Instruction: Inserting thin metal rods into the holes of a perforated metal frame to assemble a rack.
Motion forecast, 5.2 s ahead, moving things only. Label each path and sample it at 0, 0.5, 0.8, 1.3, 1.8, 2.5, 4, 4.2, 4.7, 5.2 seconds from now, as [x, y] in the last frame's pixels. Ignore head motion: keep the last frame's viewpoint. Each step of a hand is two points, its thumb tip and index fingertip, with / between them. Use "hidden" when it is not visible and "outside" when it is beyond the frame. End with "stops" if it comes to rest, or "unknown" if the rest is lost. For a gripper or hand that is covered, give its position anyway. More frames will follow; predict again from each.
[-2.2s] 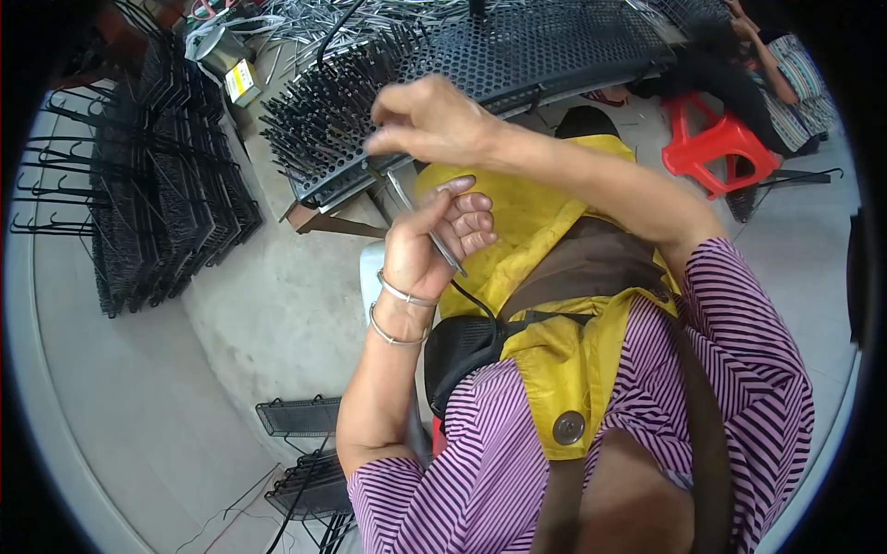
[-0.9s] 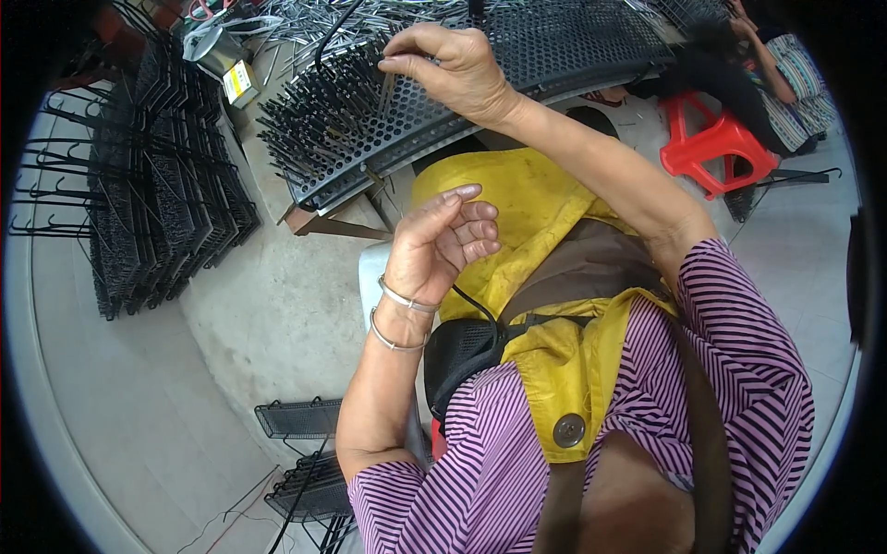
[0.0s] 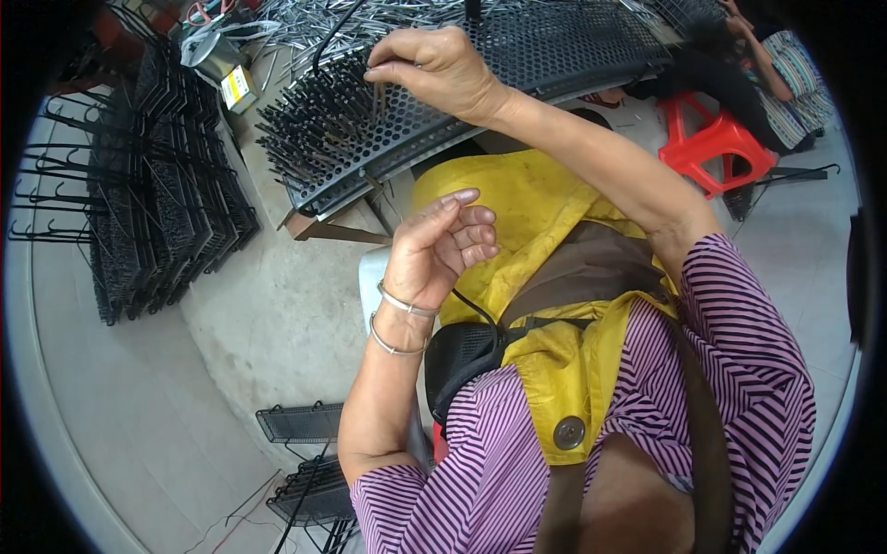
bundle of thin metal rods: hidden hidden hidden hidden hidden hidden hidden outside outside [242, 8]
right hand: [369, 75]/[371, 65] [342, 104]/[360, 93] [348, 125]/[362, 108] [522, 176]/[530, 163] [536, 163]/[547, 159] [520, 163]/[500, 145] [507, 172]/[485, 160] [508, 176]/[487, 166] [515, 166]/[498, 158] [535, 159]/[540, 161]

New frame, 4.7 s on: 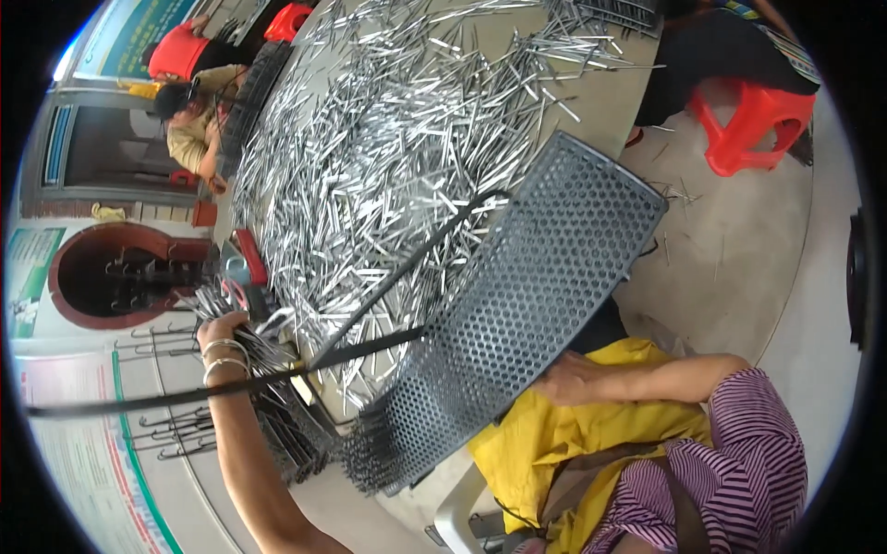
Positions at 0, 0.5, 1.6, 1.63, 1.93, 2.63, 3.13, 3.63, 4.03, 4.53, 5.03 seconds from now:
bundle of thin metal rods: [222, 309] [274, 456] [498, 504] [497, 506] [481, 509] [463, 503] [461, 506] [465, 506] [467, 505] stops
thin metal rod: hidden hidden [510, 478] [508, 477] [449, 463] hidden hidden hidden hidden hidden hidden
thin metal rod: hidden hidden [495, 479] [494, 482] [471, 485] [446, 482] [442, 484] [418, 465] [378, 474] hidden hidden
thin metal rod: hidden hidden hidden hidden hidden hidden hidden hidden hidden [442, 485] [426, 469]
left hand: [240, 313]/[233, 314] [259, 424]/[264, 421] [514, 501]/[509, 490] [513, 503]/[509, 493] [496, 506]/[489, 500] [474, 499]/[464, 491] [470, 502]/[465, 495] [473, 502]/[468, 493] [473, 501]/[467, 492] [473, 498]/[464, 488] [479, 498]/[471, 486]
right hand: [536, 381]/[521, 372] [551, 369]/[558, 366] [506, 460]/[514, 467] [501, 457]/[509, 465] [425, 458]/[426, 443] [383, 450]/[375, 445] [394, 457]/[386, 451] [401, 460]/[399, 449] [369, 469]/[361, 467] [382, 461]/[382, 455] [404, 461]/[402, 451]

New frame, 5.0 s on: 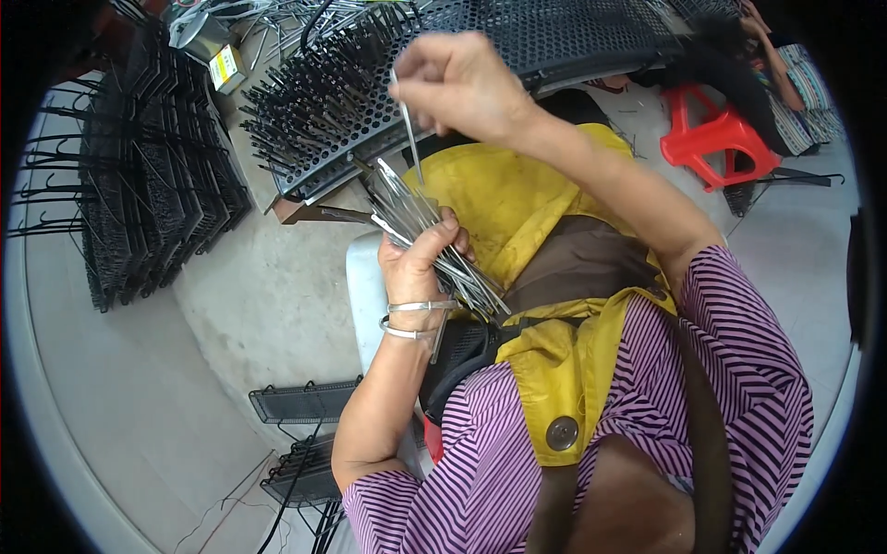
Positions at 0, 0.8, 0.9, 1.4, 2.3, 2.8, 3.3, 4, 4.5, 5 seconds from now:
bundle of thin metal rods: [431, 240] [433, 238] [433, 238] [439, 242] [434, 238] [448, 246] [449, 246] [456, 248] stops
thin metal rod: [409, 129] [339, 97] hidden hidden hidden hidden hidden hidden hidden hidden
thin metal rod: hidden hidden hidden hidden hidden [435, 201] [379, 86] hidden hidden hidden
thin metal rod: hidden hidden hidden hidden hidden hidden hidden hidden [407, 149] [374, 71]
right hand: [393, 94]/[395, 82] [330, 84]/[322, 62] [333, 94]/[324, 75] [395, 159]/[400, 159] [345, 88]/[346, 81] [411, 156]/[417, 166] [389, 37]/[395, 38] [368, 171]/[363, 147] [384, 101]/[383, 92] [359, 58]/[370, 49]

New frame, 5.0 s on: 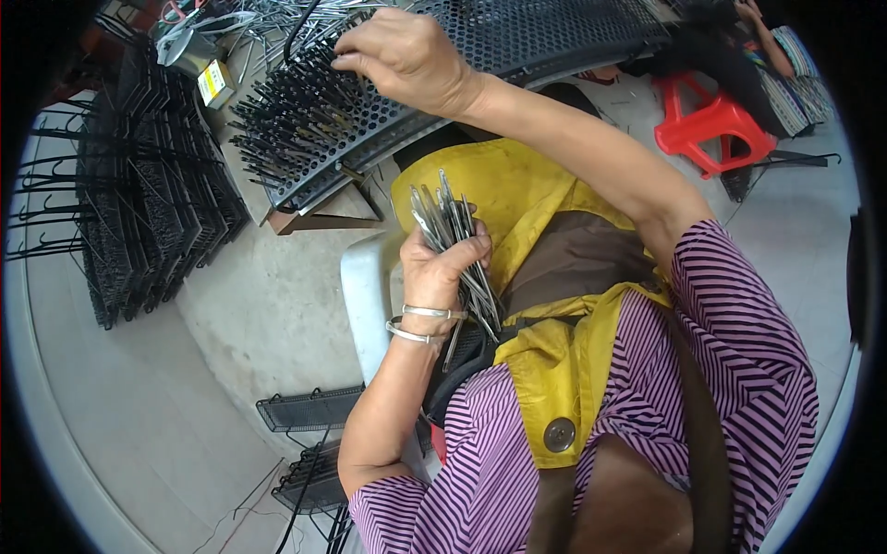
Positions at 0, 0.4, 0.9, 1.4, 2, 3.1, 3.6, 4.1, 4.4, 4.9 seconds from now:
bundle of thin metal rods: [455, 251] [456, 248] [480, 285] [447, 249] [432, 187] [441, 210] [429, 199] [443, 222] [445, 219] [436, 206]
thin metal rod: hidden [451, 342] [472, 359] [455, 334] hidden [368, 27] hidden hidden hidden hidden
left hand: [486, 243]/[470, 212] [488, 245]/[473, 213] [508, 275]/[505, 262] [466, 229]/[466, 231] [445, 161]/[446, 172] [470, 188]/[457, 183] [460, 184]/[453, 184] [477, 210]/[463, 200] [485, 213]/[469, 200] [466, 193]/[454, 190]
right hand: [341, 68]/[351, 59] [362, 120]/[361, 100] [421, 241]/[430, 247] [476, 158]/[456, 173] [500, 288]/[488, 283] [367, 30]/[368, 8] [362, 80]/[356, 66] [440, 170]/[439, 138] [451, 191]/[449, 173] [459, 143]/[457, 135]

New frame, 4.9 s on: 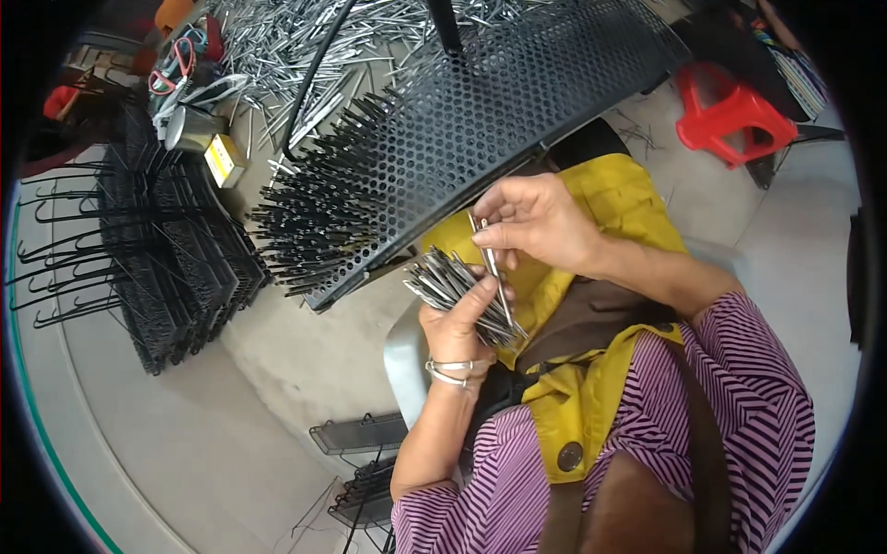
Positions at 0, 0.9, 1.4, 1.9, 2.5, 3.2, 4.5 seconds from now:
thin metal rod: [491, 256] [389, 98] hidden hidden hidden hidden hidden
thin metal rod: [489, 270] [474, 260] [468, 259] [461, 259] [466, 154] [371, 79] hidden
thin metal rod: hidden hidden hidden hidden [458, 257] [465, 257] [460, 120]
left hand: [492, 280]/[481, 273] [484, 284]/[475, 276] [473, 280]/[473, 274] [469, 282]/[471, 274] [479, 279]/[479, 271] [481, 283]/[482, 278] [491, 282]/[487, 268]
right hand: [481, 234]/[478, 223] [383, 66]/[396, 58] [365, 109]/[365, 106] [356, 139]/[388, 114] [450, 128]/[450, 122] [368, 62]/[377, 56] [445, 122]/[443, 104]

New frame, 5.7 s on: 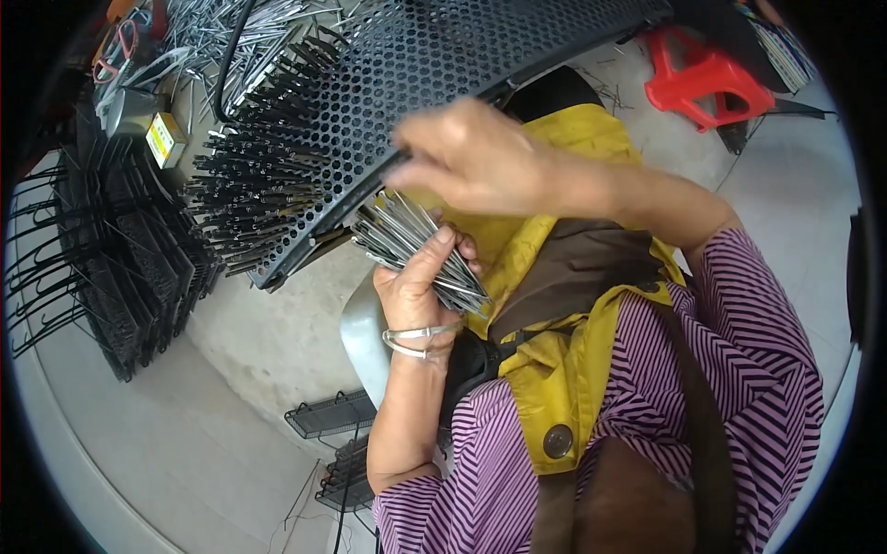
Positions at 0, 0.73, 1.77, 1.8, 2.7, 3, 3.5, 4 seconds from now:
pair of thin metal rods: hidden hidden hidden hidden [462, 177] [459, 165] [336, 38] [298, 69]
left hand: [450, 232]/[440, 213] [453, 234]/[445, 221] [453, 235]/[439, 222] [453, 236]/[439, 222] [466, 237]/[455, 228] stops
right hand: [401, 169]/[413, 153] [374, 8]/[368, 10] [295, 75]/[305, 58] [298, 82]/[300, 57] [442, 139]/[443, 144] [444, 139]/[442, 133] [327, 26]/[335, 22] [303, 74]/[301, 63]

